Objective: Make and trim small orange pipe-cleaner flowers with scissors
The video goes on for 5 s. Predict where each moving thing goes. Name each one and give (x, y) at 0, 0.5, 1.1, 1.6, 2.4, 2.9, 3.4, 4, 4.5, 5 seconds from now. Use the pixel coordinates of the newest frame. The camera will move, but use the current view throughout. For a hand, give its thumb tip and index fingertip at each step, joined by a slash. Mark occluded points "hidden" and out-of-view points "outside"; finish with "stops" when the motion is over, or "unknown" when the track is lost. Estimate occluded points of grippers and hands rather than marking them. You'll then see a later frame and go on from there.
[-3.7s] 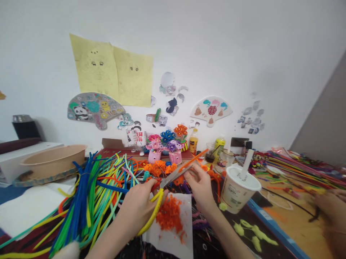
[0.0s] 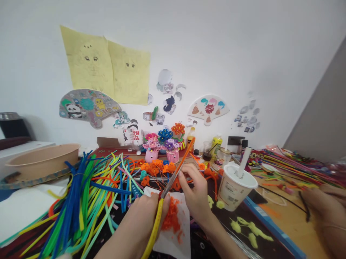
orange pipe-cleaner flower: (178, 171) (179, 171) (181, 177) (180, 179) (179, 181) (177, 185) (177, 190) (175, 192) (176, 194) (174, 199)
left hand: (164, 197)/(160, 208) (164, 192)/(159, 205) (166, 197)/(162, 211) (166, 197)/(162, 209) (167, 196)/(162, 211) (165, 195)/(161, 211) (170, 198)/(167, 220) (169, 196)/(164, 216) (168, 196)/(163, 217) (169, 197)/(168, 220)

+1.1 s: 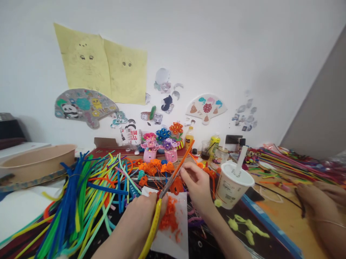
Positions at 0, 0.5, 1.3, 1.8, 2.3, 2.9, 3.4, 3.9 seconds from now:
orange pipe-cleaner flower: (178, 176) (177, 178) (176, 181) (174, 184) (174, 190) (172, 191) (173, 193) (171, 199)
left hand: (163, 196)/(159, 211) (164, 197)/(160, 209) (164, 196)/(160, 211) (162, 194)/(159, 211) (168, 198)/(164, 220) (166, 196)/(161, 215) (166, 195)/(161, 216) (166, 197)/(165, 220)
right hand: (181, 169)/(179, 174) (180, 171)/(180, 178) (178, 173)/(177, 180) (178, 170)/(178, 176) (178, 172)/(179, 178) (177, 173)/(177, 181) (178, 172)/(179, 179) (177, 173)/(178, 182)

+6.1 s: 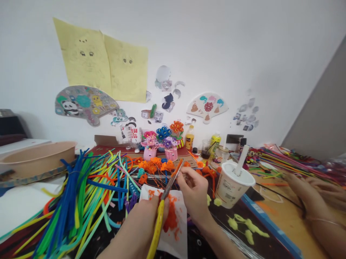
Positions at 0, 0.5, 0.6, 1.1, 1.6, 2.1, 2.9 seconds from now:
red and yellow handled scissors: (163, 198) (163, 197) (163, 197) (162, 196) (162, 195) (161, 192) (150, 198)
orange pipe-cleaner flower: (168, 201) (168, 201) (167, 201) hidden hidden hidden (188, 218)
right hand: (179, 173)/(178, 182) (177, 175)/(176, 183) (176, 176)/(175, 184) (175, 176)/(174, 184) (173, 179)/(172, 186) (171, 180)/(169, 187) (188, 169)/(189, 175)

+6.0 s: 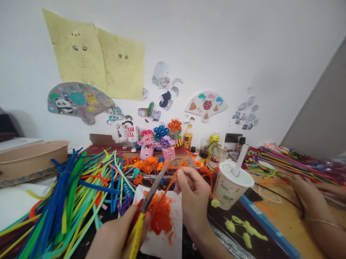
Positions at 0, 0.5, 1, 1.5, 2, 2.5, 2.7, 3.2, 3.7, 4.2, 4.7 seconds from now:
red and yellow handled scissors: hidden hidden hidden (118, 207) (107, 204) (168, 176) (162, 175) (142, 170) (128, 162) (126, 164) (133, 164)
orange pipe-cleaner flower: (161, 200) (180, 205) (179, 206) (175, 209) (174, 214) (162, 186) (163, 188) (148, 201) (149, 201) (155, 190) (157, 202)
right hand: (179, 171)/(176, 179) (188, 163)/(187, 168) (187, 163)/(187, 169) (182, 167)/(182, 172) (179, 168)/(180, 173) (173, 173)/(174, 178) (170, 170)/(169, 174) (150, 197)/(147, 194) (147, 216)/(141, 203) (150, 192)/(144, 192) (152, 218)/(143, 212)

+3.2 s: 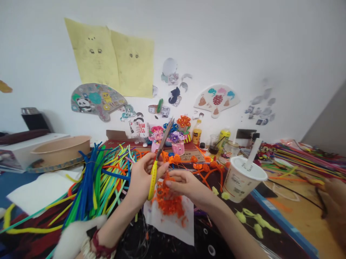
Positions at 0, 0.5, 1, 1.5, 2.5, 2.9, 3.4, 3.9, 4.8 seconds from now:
red and yellow handled scissors: (156, 160) (144, 152) (142, 154) (148, 154) (164, 181) (168, 183) (167, 181) (163, 175) (155, 195)
orange pipe-cleaner flower: (163, 186) (164, 185) (169, 177) (171, 187) (197, 162) (204, 163) (207, 162) (207, 162) (200, 164)
left hand: (171, 167)/(163, 165) (162, 158)/(155, 160) (159, 157)/(151, 161) (164, 160)/(158, 170) (161, 191)/(157, 190) (164, 192)/(160, 191) (164, 191)/(159, 190) (164, 187)/(157, 186) (149, 206)/(147, 204)
right hand: (165, 182)/(161, 181) (164, 198)/(157, 187) (164, 178)/(159, 179) (168, 199)/(160, 194) (194, 158)/(196, 158) (200, 158)/(203, 159) (203, 158)/(206, 159) (204, 158)/(207, 158) (196, 160)/(199, 161)

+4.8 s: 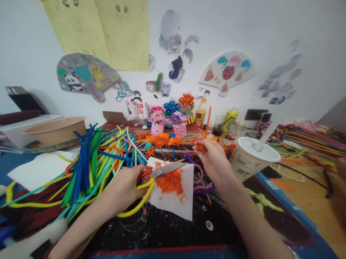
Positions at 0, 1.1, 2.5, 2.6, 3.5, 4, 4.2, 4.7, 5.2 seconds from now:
red and yellow handled scissors: (152, 176) (162, 186) (104, 173) (108, 157) (142, 134) (149, 137) (152, 138) (132, 132) (144, 136)
orange pipe-cleaner flower: (202, 145) (207, 144) (194, 149) (190, 148) (172, 158) (171, 173) (170, 177) (157, 170) (155, 169)
left hand: (146, 186)/(144, 184) (162, 196)/(156, 194) (107, 187)/(103, 175) (116, 170)/(110, 163) (161, 139)/(152, 144) (166, 143)/(160, 154) (170, 146)/(163, 157) (152, 135)/(149, 144) (161, 144)/(152, 146)
right hand: (197, 141)/(201, 141) (203, 140)/(206, 139) (189, 144)/(190, 143) (185, 144)/(186, 144) (167, 164)/(170, 160) (162, 189)/(162, 190) (159, 196)/(160, 198) (166, 171)/(157, 162) (153, 174)/(148, 172)

